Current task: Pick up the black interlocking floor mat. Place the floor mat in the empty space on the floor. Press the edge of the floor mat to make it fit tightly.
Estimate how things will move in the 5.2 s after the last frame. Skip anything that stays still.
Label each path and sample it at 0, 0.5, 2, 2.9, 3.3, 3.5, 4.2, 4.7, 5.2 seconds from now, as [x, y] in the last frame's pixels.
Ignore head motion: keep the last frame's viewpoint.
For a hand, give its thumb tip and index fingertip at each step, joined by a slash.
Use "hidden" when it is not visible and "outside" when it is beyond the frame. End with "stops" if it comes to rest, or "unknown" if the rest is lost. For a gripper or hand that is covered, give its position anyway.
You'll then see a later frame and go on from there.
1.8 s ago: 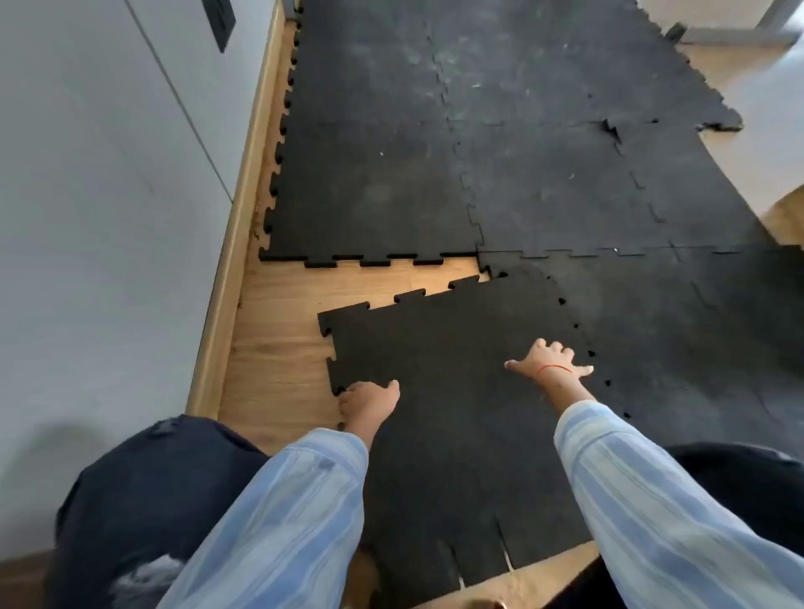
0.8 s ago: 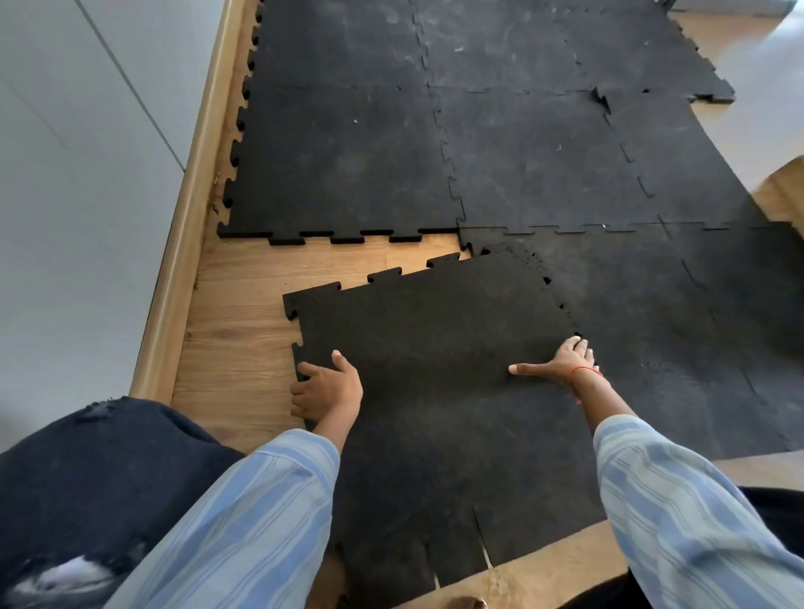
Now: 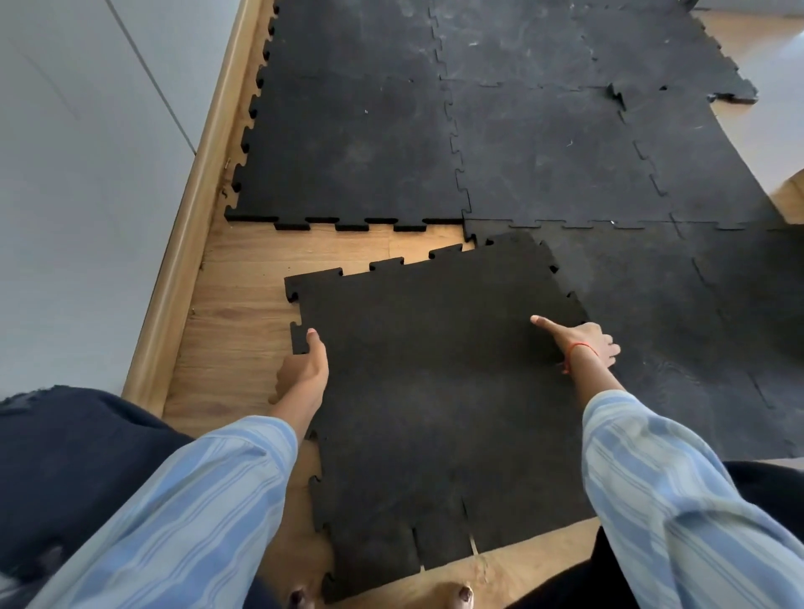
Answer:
black interlocking floor mat: [442, 383] [432, 366] [352, 326] [362, 314] [345, 310] [340, 316] stops
left hand: [308, 332]/[311, 369] [292, 316]/[289, 344] [323, 342]/[331, 316] [321, 284]/[293, 227] [305, 258]/[267, 200] [302, 263]/[265, 206] [302, 264]/[269, 208] [302, 268]/[268, 214] [332, 267]/[316, 218]
right hand: [531, 316]/[578, 340] [561, 273]/[582, 325] [415, 300]/[415, 287] [376, 284]/[404, 221] [373, 273]/[400, 210] [372, 279]/[396, 215] [373, 282]/[398, 217] [372, 282]/[396, 220] [372, 285]/[385, 220]

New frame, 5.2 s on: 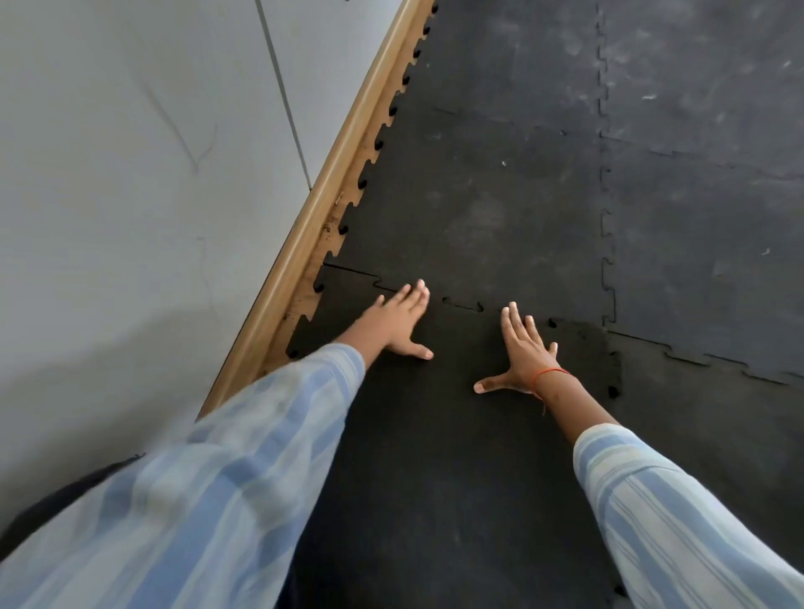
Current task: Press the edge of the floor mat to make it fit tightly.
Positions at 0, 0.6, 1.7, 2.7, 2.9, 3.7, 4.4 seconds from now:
black interlocking floor mat: [423, 429] [438, 429] [436, 447] stops
left hand: [429, 355]/[422, 288] [465, 364]/[465, 316] [522, 396]/[525, 353] [597, 455]/[621, 430] [608, 496]/[638, 472] [623, 534]/[640, 475] [609, 492]/[631, 458]
right hand: [473, 393]/[504, 310] [493, 378]/[546, 328] [555, 406]/[611, 382] [597, 515]/[629, 488] [598, 564]/[652, 556] outside [591, 575]/[629, 553]

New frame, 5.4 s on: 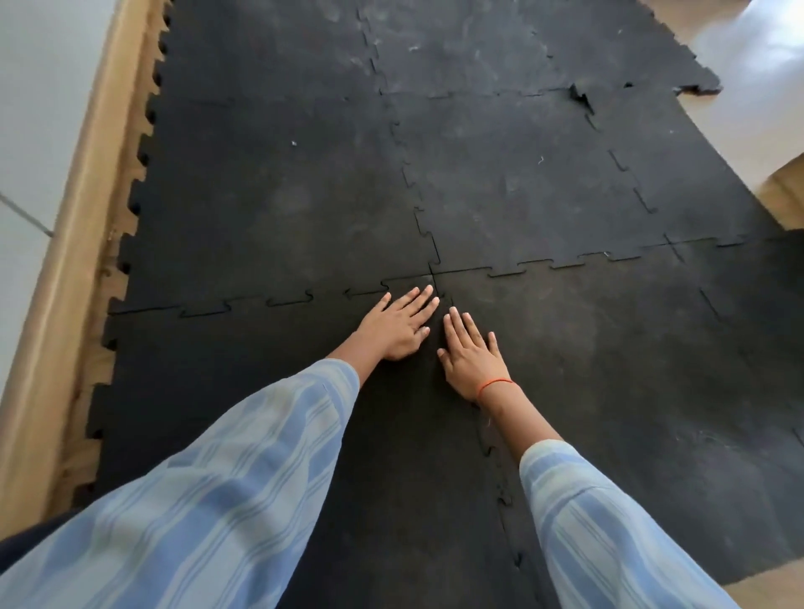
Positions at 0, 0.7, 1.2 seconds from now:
left hand: [428, 325]/[434, 293] [279, 334]/[236, 305] [236, 344]/[145, 308]
right hand: [442, 348]/[448, 314] [343, 328]/[337, 293] [305, 328]/[310, 292]

